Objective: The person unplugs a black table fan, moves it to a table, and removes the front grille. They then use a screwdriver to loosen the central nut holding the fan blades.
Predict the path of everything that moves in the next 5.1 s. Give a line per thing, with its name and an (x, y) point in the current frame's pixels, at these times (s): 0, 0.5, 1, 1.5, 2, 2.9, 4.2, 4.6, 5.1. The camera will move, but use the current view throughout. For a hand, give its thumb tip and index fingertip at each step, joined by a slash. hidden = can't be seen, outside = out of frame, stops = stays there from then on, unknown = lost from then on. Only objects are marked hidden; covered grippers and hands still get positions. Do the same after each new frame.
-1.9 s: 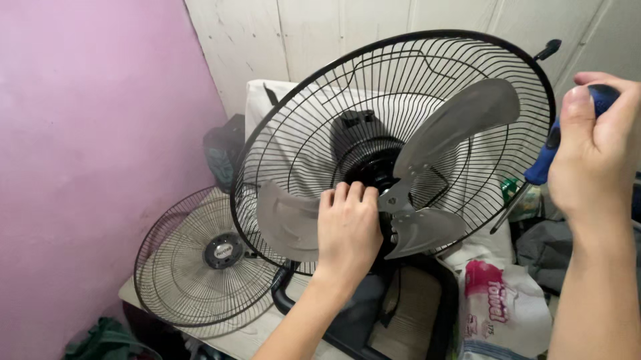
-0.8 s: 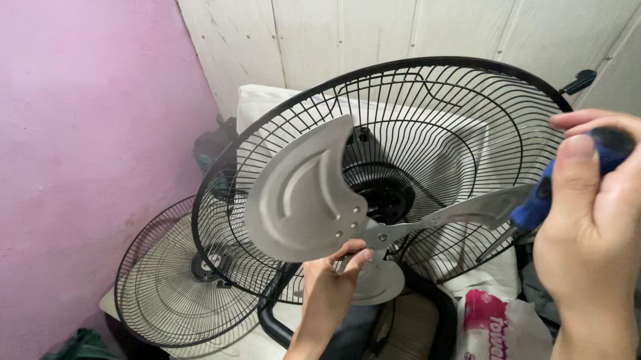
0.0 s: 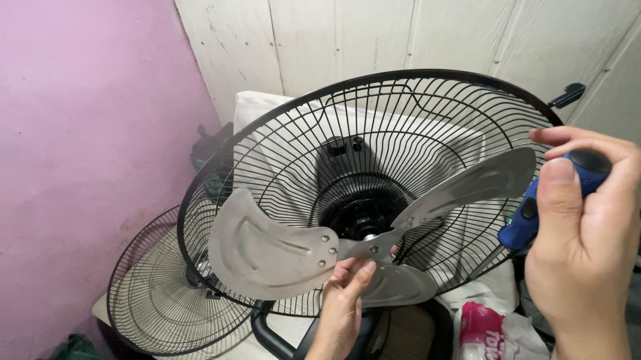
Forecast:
blue-handled screwdriver: (524, 228) (525, 232) (510, 230) (500, 229) (523, 224) (509, 217) (541, 228) (509, 234) (504, 208)
silver three-blade fan propeller: (374, 249) (369, 250) (366, 246) (372, 246) (375, 251) (365, 259) (361, 259) (363, 260) (360, 249)
black table fan with rear grille: (366, 214) (361, 214) (384, 224) stops
left hand: (371, 264)/(375, 252) (362, 255)/(374, 264) (353, 247)/(373, 257) (379, 280)/(371, 269) (379, 256)/(366, 240) (361, 269)/(347, 253) (365, 274)/(346, 258) (363, 274)/(347, 255) (360, 263)/(344, 244)
right hand: (553, 157)/(564, 159) (552, 164)/(562, 160) (538, 161)/(549, 159) (528, 161)/(535, 161) (585, 183)/(545, 178) (601, 203)/(559, 180) (611, 224)/(590, 197) (554, 212)/(564, 180) (584, 195)/(539, 191)

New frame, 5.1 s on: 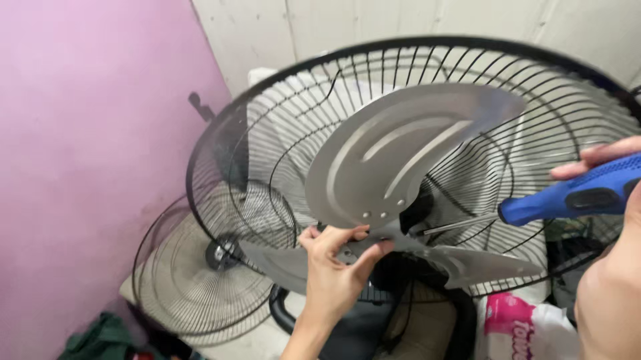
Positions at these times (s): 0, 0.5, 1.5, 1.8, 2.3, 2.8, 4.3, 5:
blue-handled screwdriver: (551, 202) (577, 203) (564, 218) (560, 219) (541, 198) (544, 199) (529, 199) (527, 202)
silver three-blade fan propeller: (384, 238) (383, 243) (393, 258) (393, 256) (386, 244) (391, 244) (385, 244) (393, 246)
left hand: (383, 252)/(366, 232) (388, 258)/(369, 240) (395, 268)/(373, 253) (396, 267)/(372, 255) (390, 253)/(366, 243) (397, 255)/(370, 246) (392, 253)/(368, 245) (400, 255)/(373, 248)
right hand: outside/(594, 184) outside (593, 198)/outside (590, 202)/outside outside/(612, 131) (639, 181)/(588, 139) (619, 190)/(577, 168) (609, 193)/(578, 170)

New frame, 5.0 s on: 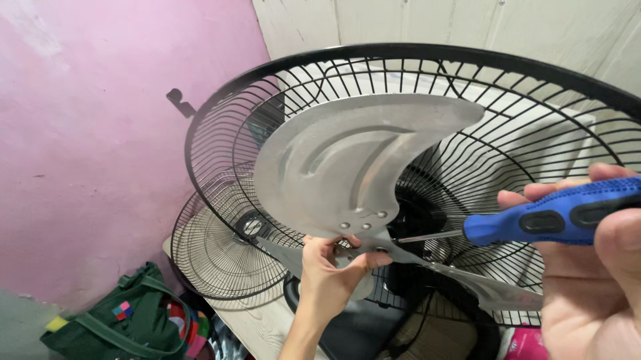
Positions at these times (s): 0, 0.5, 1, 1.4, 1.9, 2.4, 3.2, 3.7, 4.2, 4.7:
blue-handled screwdriver: (523, 223) (529, 226) (525, 228) (533, 227) (537, 223) (539, 225) (528, 223) (531, 224) (528, 224) (525, 226)
silver three-blade fan propeller: (380, 249) (379, 251) (375, 255) (373, 257) (375, 254) (380, 254) (376, 257) (376, 260) stops
left hand: (385, 259)/(358, 247) (380, 262)/(357, 247) (368, 261)/(353, 248) (368, 265)/(350, 249) (369, 265)/(353, 249) (382, 269)/(357, 249) (380, 271)/(354, 251) (379, 272)/(354, 256) (375, 271)/(353, 255) (373, 272)/(351, 255)
right hand: (624, 227)/(597, 194) (635, 234)/(603, 196) (627, 236)/(574, 193) outside/(587, 179) outside/(627, 182) outside/(640, 181) (589, 219)/(623, 201) (636, 218)/(623, 179) outside/(595, 202) outside/(602, 182)

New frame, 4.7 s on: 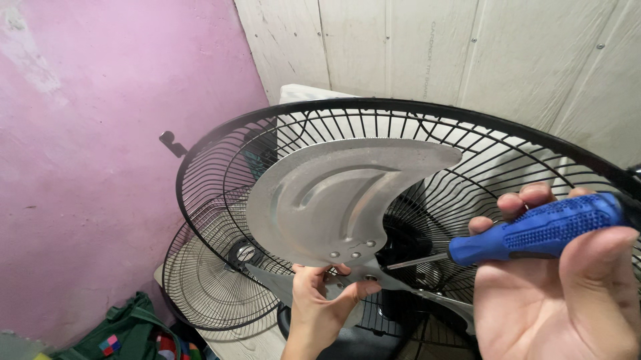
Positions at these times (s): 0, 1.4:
right hand: (617, 233)/(571, 197) (618, 261)/(577, 223)

